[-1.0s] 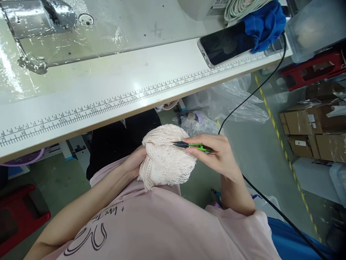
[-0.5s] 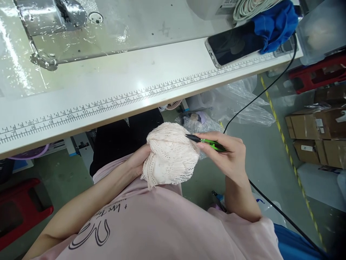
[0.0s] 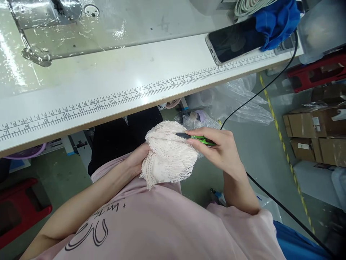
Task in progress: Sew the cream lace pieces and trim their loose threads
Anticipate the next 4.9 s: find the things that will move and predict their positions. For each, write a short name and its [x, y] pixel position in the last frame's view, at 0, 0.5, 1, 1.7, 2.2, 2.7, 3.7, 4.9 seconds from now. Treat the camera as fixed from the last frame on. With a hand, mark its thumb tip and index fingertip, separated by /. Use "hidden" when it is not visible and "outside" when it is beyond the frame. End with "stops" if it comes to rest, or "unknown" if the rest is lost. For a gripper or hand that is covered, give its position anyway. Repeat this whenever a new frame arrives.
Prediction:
bundle of cream lace pieces: [170, 152] [170, 153] [170, 153] [170, 154] [169, 151] [165, 147] [166, 150] [169, 152]
green and black thread snips: [197, 139] [192, 138] [198, 137] [195, 141] [200, 136] [180, 154] [188, 135] [194, 135]
left hand: [170, 145]/[179, 136] [171, 145]/[179, 134] [171, 144]/[179, 137] [168, 147]/[173, 141] [164, 146]/[171, 141] [161, 146]/[167, 139] [164, 144]/[170, 139] [167, 147]/[171, 139]
right hand: [189, 140]/[185, 136] [184, 141]/[180, 136] [189, 138]/[186, 134] [186, 143]/[183, 139] [191, 139]/[189, 133] [176, 155]/[173, 149] [180, 139]/[177, 134] [184, 136]/[181, 133]

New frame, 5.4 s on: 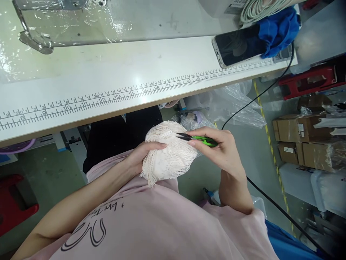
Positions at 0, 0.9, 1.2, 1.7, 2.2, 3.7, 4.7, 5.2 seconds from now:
bundle of cream lace pieces: [170, 151] [167, 150] [166, 148] [164, 145] [160, 142] [198, 148] [199, 149] [202, 143]
green and black thread snips: [198, 139] [199, 145] [209, 144] [216, 147] [216, 150] [278, 161] [282, 155] [284, 157]
left hand: [168, 146]/[173, 141] [166, 146]/[170, 140] [164, 145]/[167, 136] [160, 146]/[160, 132] [155, 138]/[150, 125] [203, 144]/[206, 141] [205, 147]/[202, 145] [204, 139]/[206, 133]
right hand: [188, 141]/[185, 137] [190, 149]/[187, 140] [198, 147]/[195, 138] [205, 148]/[204, 139] [209, 148]/[207, 142] [277, 163]/[275, 153] [282, 155]/[271, 144] [283, 155]/[277, 145]

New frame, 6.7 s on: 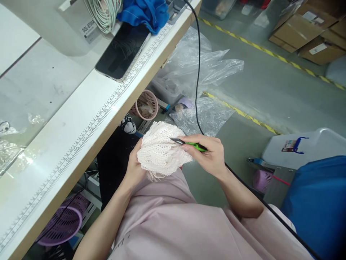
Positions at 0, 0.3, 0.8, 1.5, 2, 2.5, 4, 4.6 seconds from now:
bundle of cream lace pieces: [162, 149] [161, 150] [160, 151] [162, 152] [163, 153] [163, 154] [169, 158] [168, 158]
green and black thread snips: [190, 144] [193, 150] [190, 151] [193, 151] [189, 152] [190, 154] [193, 153] [190, 155]
left hand: [158, 151]/[155, 136] [156, 151]/[154, 137] [154, 151]/[152, 137] [155, 153]/[154, 139] [157, 155]/[154, 137] [159, 153]/[156, 137] [163, 155]/[162, 143] [164, 154]/[162, 144]
right hand: [182, 146]/[179, 141] [185, 152]/[182, 146] [182, 154]/[179, 147] [185, 152]/[181, 148] [181, 154]/[178, 148] [183, 156]/[180, 149] stops

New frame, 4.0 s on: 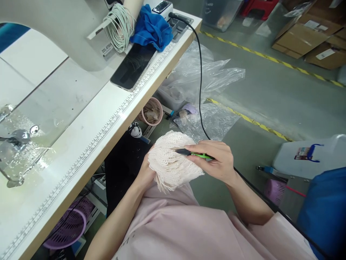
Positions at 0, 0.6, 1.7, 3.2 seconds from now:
bundle of cream lace pieces: [173, 160] [172, 160] [173, 161] [168, 154]
green and black thread snips: [195, 155] [193, 157] [189, 157] [190, 164]
left hand: [168, 158]/[166, 146] [169, 157]/[167, 147] [169, 156]/[169, 146] [162, 154]/[158, 141]
right hand: [188, 156]/[185, 151] [188, 158]/[185, 152] [185, 160]/[182, 152] [187, 166]/[183, 160]

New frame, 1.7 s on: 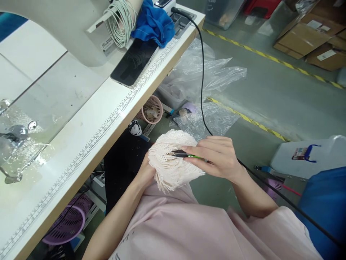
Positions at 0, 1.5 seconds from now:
bundle of cream lace pieces: [174, 159] [169, 152]
green and black thread snips: [189, 155] [190, 162]
left hand: [170, 154]/[169, 144] [162, 152]/[159, 139]
right hand: [186, 158]/[183, 150] [188, 164]/[184, 158]

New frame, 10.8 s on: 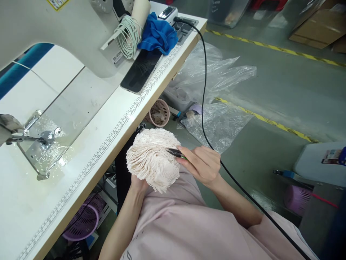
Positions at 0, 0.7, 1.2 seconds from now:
right hand: [178, 158]/[178, 148] [182, 164]/[178, 154] [178, 163]/[173, 151]

